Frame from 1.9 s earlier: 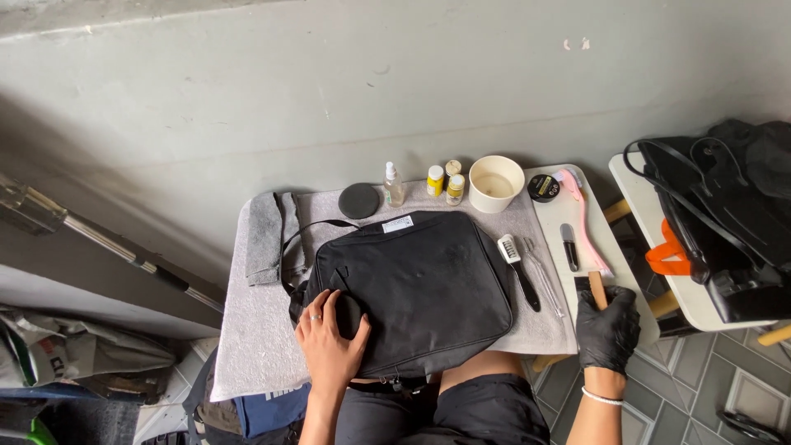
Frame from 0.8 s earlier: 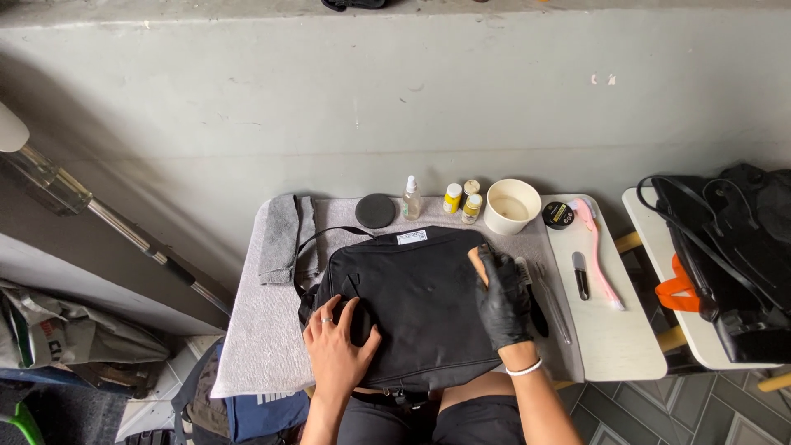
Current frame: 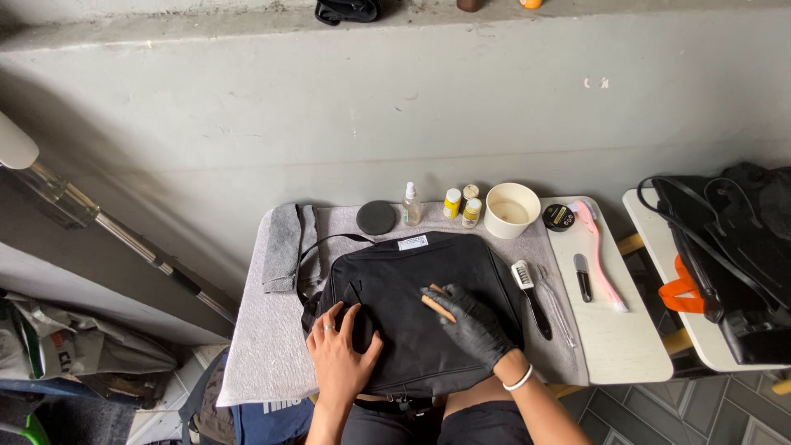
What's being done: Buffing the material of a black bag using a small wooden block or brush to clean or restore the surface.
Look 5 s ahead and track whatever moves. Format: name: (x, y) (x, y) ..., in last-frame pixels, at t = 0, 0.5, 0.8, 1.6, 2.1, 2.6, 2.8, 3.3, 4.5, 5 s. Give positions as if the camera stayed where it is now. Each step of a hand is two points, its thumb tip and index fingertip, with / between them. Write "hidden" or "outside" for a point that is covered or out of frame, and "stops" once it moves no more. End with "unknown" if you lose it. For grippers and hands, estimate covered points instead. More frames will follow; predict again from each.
small wooden brush: (439, 307) (430, 294) (427, 286) (431, 290) (440, 288) (411, 290) (413, 297) (419, 287) (435, 277) (412, 316)
left hand: (377, 334)/(358, 307) (377, 334)/(358, 307) (377, 333)/(359, 307) (385, 318)/(366, 290) (394, 305)/(384, 275) stops
right hand: (445, 317)/(425, 291) (425, 301)/(426, 272) (425, 295)/(417, 266) (429, 299)/(424, 266) (443, 297)/(433, 271) (411, 297)/(400, 273) (409, 303)/(398, 281) (413, 295)/(403, 271) (432, 282)/(423, 261) (420, 324)/(400, 303)

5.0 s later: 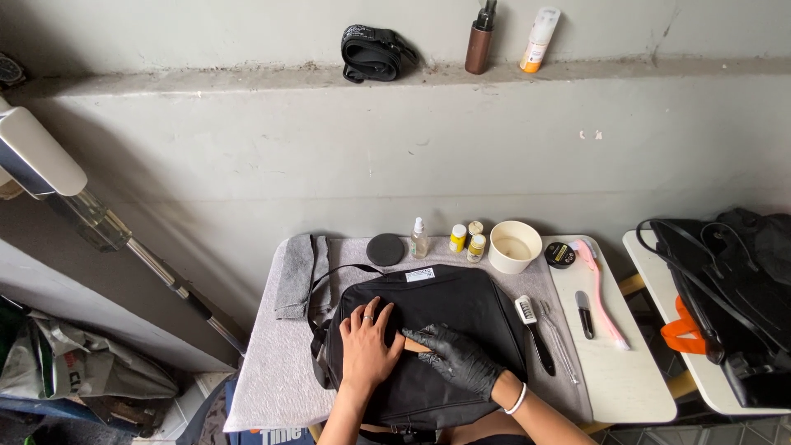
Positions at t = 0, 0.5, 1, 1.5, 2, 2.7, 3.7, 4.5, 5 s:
small wooden brush: (417, 345) (442, 295) (419, 341) (440, 301) (420, 346) (448, 293) (437, 317) (457, 282) (435, 339)
right hand: (424, 353)/(406, 331) (451, 303)/(434, 285) (427, 350)/(411, 329) (452, 309)/(433, 288) (419, 352)/(410, 328) (449, 304)/(445, 275) (436, 326)/(424, 299) (462, 289)/(454, 266) (440, 346)/(419, 330)

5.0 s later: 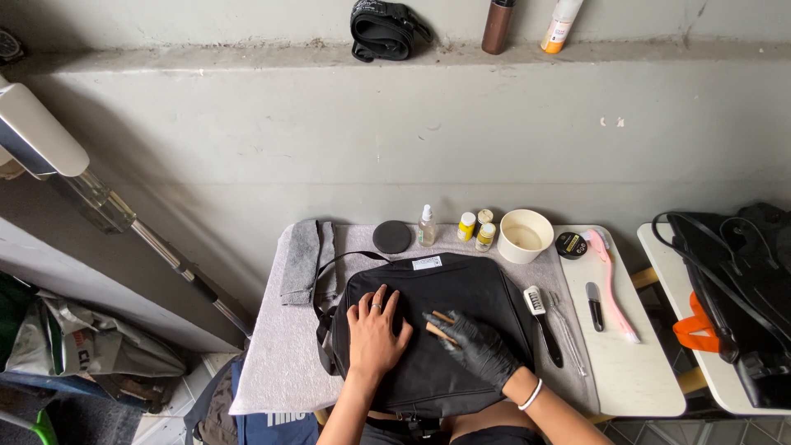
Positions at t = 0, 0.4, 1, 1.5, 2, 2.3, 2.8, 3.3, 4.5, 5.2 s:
small wooden brush: (441, 330) (465, 289) (444, 335) (462, 302) (446, 347) (466, 306) (426, 348) (462, 295) (434, 347) (459, 306)
left hand: (408, 323)/(397, 292) (407, 323)/(396, 293) (407, 323)/(396, 292) (406, 323)/(396, 293) (408, 322)/(397, 292) (407, 322)/(396, 293) (403, 323)/(396, 294) (403, 323)/(396, 294) (406, 322)/(394, 293) (407, 333)/(405, 312)
right hand: (445, 337)/(424, 320) (469, 297)/(457, 273) (448, 344)/(429, 321) (466, 310)/(453, 284) (449, 354)/(430, 330) (474, 315)/(457, 291) (423, 357)/(412, 335) (465, 302)/(455, 281) (430, 358)/(419, 331) (454, 312)/(451, 294)

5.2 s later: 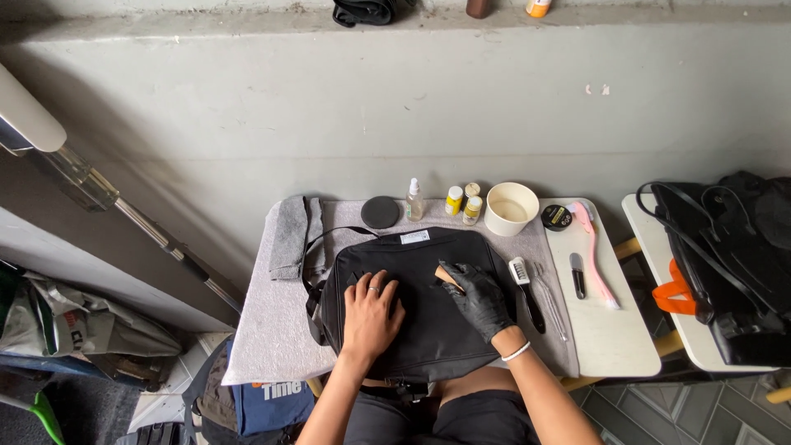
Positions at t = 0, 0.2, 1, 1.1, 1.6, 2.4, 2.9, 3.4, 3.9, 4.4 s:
small wooden brush: (449, 277) (448, 277) (441, 280) (441, 280) (441, 281) (449, 253) (441, 258) (415, 264) (437, 249) (443, 255)
left hand: (398, 304)/(395, 284) (421, 330)/(414, 305) (435, 358)/(417, 308) (434, 357)/(418, 307) (435, 360)/(417, 308) (438, 363)/(420, 310) (438, 363)/(420, 309) (438, 363)/(420, 309) (438, 357)/(421, 309) (436, 355)/(423, 311)
right hand: (444, 283)/(440, 265) (444, 284)/(439, 265) (434, 288)/(435, 268) (433, 290)/(435, 270) (434, 291)/(434, 269) (440, 263)/(440, 238) (441, 266)/(436, 247) (417, 275)/(407, 257) (434, 258)/(431, 238) (439, 257)/(445, 231)

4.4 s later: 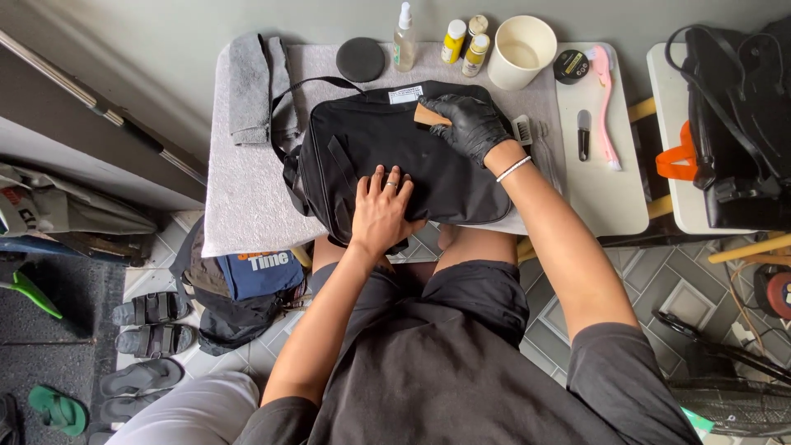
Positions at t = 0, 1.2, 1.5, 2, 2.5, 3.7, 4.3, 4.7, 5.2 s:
right hand: (427, 119)/(436, 87) (416, 138)/(418, 105) (421, 135)/(421, 104) (426, 141)/(413, 108) (432, 143)/(411, 114) (430, 140)/(428, 109) (441, 143)/(426, 113) (432, 145)/(422, 112) (430, 147)/(422, 114)

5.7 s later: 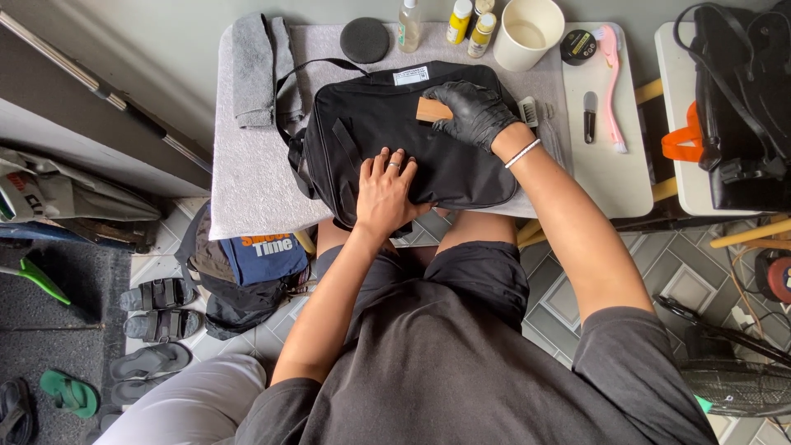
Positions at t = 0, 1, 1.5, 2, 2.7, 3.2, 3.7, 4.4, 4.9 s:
small wooden brush: (434, 110) (434, 109) (433, 109) (433, 109) (436, 104) (436, 105) (435, 106) (439, 98) (442, 95)
right hand: (433, 127)/(426, 93) (437, 126)/(428, 94) (432, 129)/(426, 93) (436, 127)/(426, 93) (444, 120)/(428, 88) (439, 122)/(430, 87) (435, 122)/(427, 89) (451, 107)/(432, 79) (445, 107)/(438, 75)

